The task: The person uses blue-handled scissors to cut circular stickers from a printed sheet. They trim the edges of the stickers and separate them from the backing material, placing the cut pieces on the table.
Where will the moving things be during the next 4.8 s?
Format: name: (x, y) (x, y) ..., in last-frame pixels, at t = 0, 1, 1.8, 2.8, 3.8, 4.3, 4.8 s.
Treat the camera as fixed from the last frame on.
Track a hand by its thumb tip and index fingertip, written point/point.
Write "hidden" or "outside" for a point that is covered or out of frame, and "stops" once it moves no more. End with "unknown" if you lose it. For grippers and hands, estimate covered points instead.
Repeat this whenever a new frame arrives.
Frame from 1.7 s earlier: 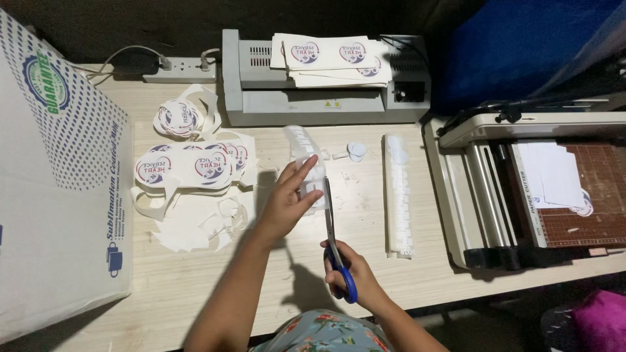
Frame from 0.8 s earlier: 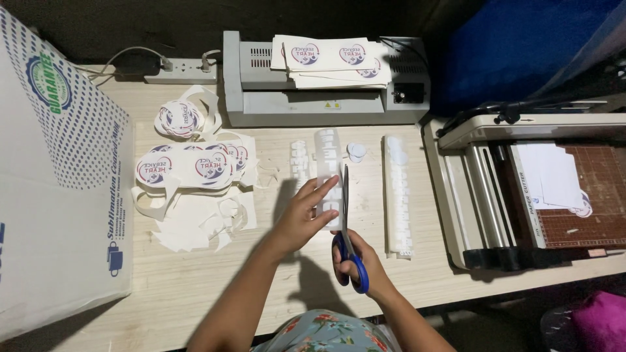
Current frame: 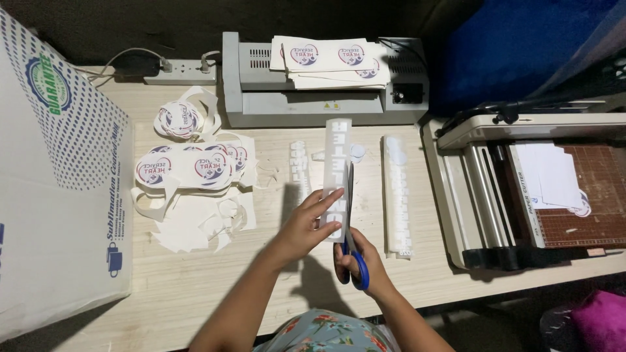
blue-handled scissors: (348, 230) (352, 221) (353, 216) (341, 162) (343, 231) (317, 232) (281, 231)
translucent strip with white letters: (337, 180) (343, 194) (343, 204) (290, 215) (300, 187) (269, 192) (221, 209)
left hand: (340, 225)/(344, 189) (341, 244)/(349, 208) (343, 260)/(348, 222) (232, 215)/(249, 202) (323, 184)/(326, 176) (291, 186)/(291, 180) (244, 198)/(241, 191)
right hand: (344, 259)/(333, 231) (341, 244)/(337, 221) (344, 237)/(341, 216) (326, 183)/(325, 164) (346, 274)/(327, 231) (310, 266)/(304, 236) (279, 251)/(274, 239)

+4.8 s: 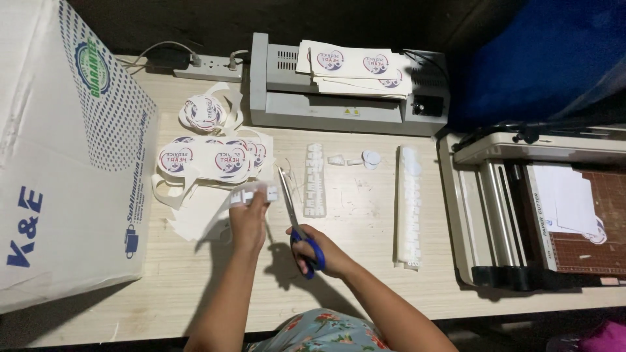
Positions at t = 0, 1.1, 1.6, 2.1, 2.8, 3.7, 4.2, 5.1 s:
blue-handled scissors: (295, 225) (342, 235) (341, 235) (342, 234) (344, 232) (351, 224) (355, 226) (360, 226)
translucent strip with white letters: (240, 198) (324, 178) (324, 176) (329, 181) (333, 181) (342, 184) (345, 180) (348, 194)
left hand: (262, 190)/(259, 183) (331, 201)/(330, 163) (333, 200)/(330, 163) (335, 211)/(335, 174) (336, 221)/(340, 188) (335, 240)/(345, 213) (347, 179)/(342, 162) (350, 187)/(354, 168)
right hand: (293, 244)/(288, 233) (348, 271)/(327, 240) (338, 266)/(329, 244) (341, 264)/(329, 242) (334, 258)/(331, 240) (342, 247)/(338, 233) (345, 252)/(343, 233) (346, 251)/(344, 234)

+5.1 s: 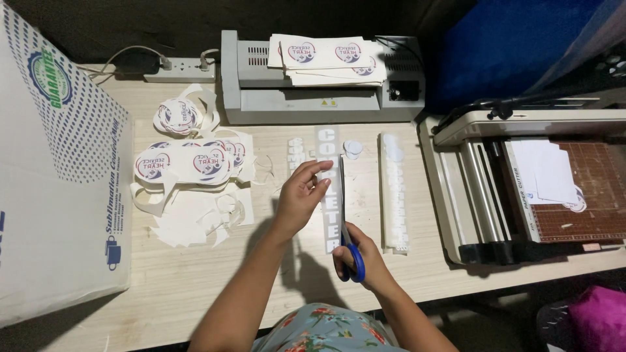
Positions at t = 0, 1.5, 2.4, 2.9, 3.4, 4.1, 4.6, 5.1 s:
blue-handled scissors: (344, 221) (260, 219) (354, 217) (400, 204) (421, 207) (435, 205) (405, 217) (393, 198)
translucent strip with white letters: (330, 190) (240, 236) (294, 173) (297, 154) (305, 167) stops
translucent strip with white letters and year: (394, 193) (394, 193) (394, 193) (394, 193) (394, 193) (406, 198) (380, 228) (349, 222)
left hand: (330, 183)/(333, 164) (242, 230)/(242, 214) (296, 165)/(296, 159) (317, 172)/(311, 154) (395, 224)/(394, 204) (397, 221)/(389, 187) (354, 188)/(362, 177) (344, 194)/(345, 190)
right hand: (331, 248)/(330, 230) (252, 235)/(254, 230) (344, 224)/(347, 220) (381, 216)/(401, 206) (406, 215)/(423, 207) (420, 219)/(433, 206) (394, 238)/(395, 219) (388, 210)/(377, 201)

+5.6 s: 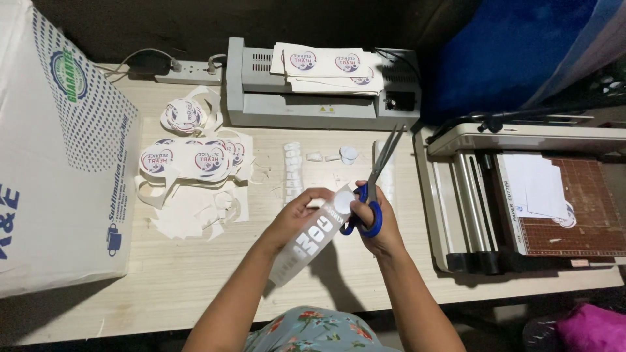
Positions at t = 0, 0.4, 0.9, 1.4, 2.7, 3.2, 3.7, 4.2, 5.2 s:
blue-handled scissors: (372, 182) (392, 180) (386, 182) (330, 229) (324, 213) (318, 208) (319, 199) (320, 199) (346, 202)
translucent strip with white letters and year: (309, 241) (299, 206) (312, 192) (278, 181) (277, 174) (272, 167) (278, 162) (284, 160) (291, 174)
left hand: (327, 218)/(333, 199) (298, 217)/(327, 196) (335, 200)/(338, 198) (308, 177)/(307, 171) (312, 176)/(313, 173) (304, 172)/(305, 167) (309, 173)/(310, 171) (312, 175)/(314, 175) (323, 202)/(320, 203)
right hand: (352, 203)/(356, 184) (368, 191)/(379, 176) (361, 194)/(373, 178) (330, 270)/(319, 225) (319, 244)/(312, 216) (307, 236)/(308, 213) (316, 226)/(309, 204) (315, 226)/(311, 206) (327, 215)/(337, 200)

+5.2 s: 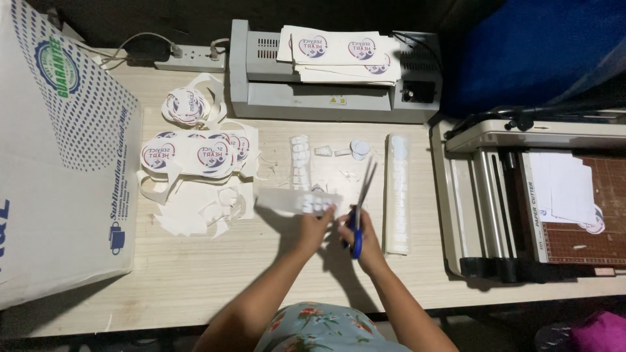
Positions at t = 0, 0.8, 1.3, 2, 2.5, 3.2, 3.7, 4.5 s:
blue-handled scissors: (358, 211) (389, 215) (391, 230) (373, 179) (365, 196) (344, 221) stops
translucent strip with white letters and year: (301, 201) (349, 188) (317, 265) stops
round white sticker piece: hidden (321, 193) (301, 181) (339, 195) (332, 188) stops
left hand: (333, 208)/(331, 209) (313, 200)/(317, 192) (304, 182)/(301, 178) (328, 194)/(339, 192) (335, 189)/(335, 194) (335, 189)/(340, 198) (337, 190)/(345, 197) (339, 190)/(345, 192)
right hand: (338, 226)/(349, 207) (372, 226)/(381, 213) (377, 248)/(396, 233) (348, 199)/(363, 175) (349, 235)/(352, 190) (346, 283)/(326, 219) (344, 278)/(327, 220) (345, 276)/(332, 221)

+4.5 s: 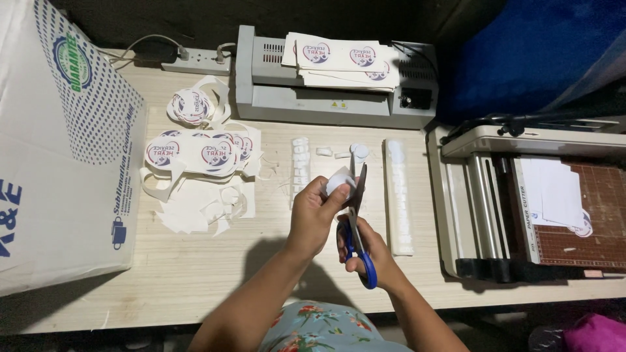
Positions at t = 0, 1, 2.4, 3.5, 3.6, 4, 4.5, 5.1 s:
round white sticker piece: (340, 184) (346, 189) stops
left hand: (345, 187)/(351, 189) (350, 191)/(351, 202) (353, 197)/(350, 203) (347, 198)/(348, 200) (348, 196)/(349, 193) (350, 194)/(348, 209) (351, 201)/(345, 217) (347, 198)/(343, 213)
right hand: (352, 269)/(336, 219) (360, 271)/(338, 217) (367, 274)/(340, 223) (362, 272)/(347, 230) (360, 270)/(345, 228) (357, 274)/(340, 226) (361, 271)/(341, 223) (369, 276)/(346, 223)

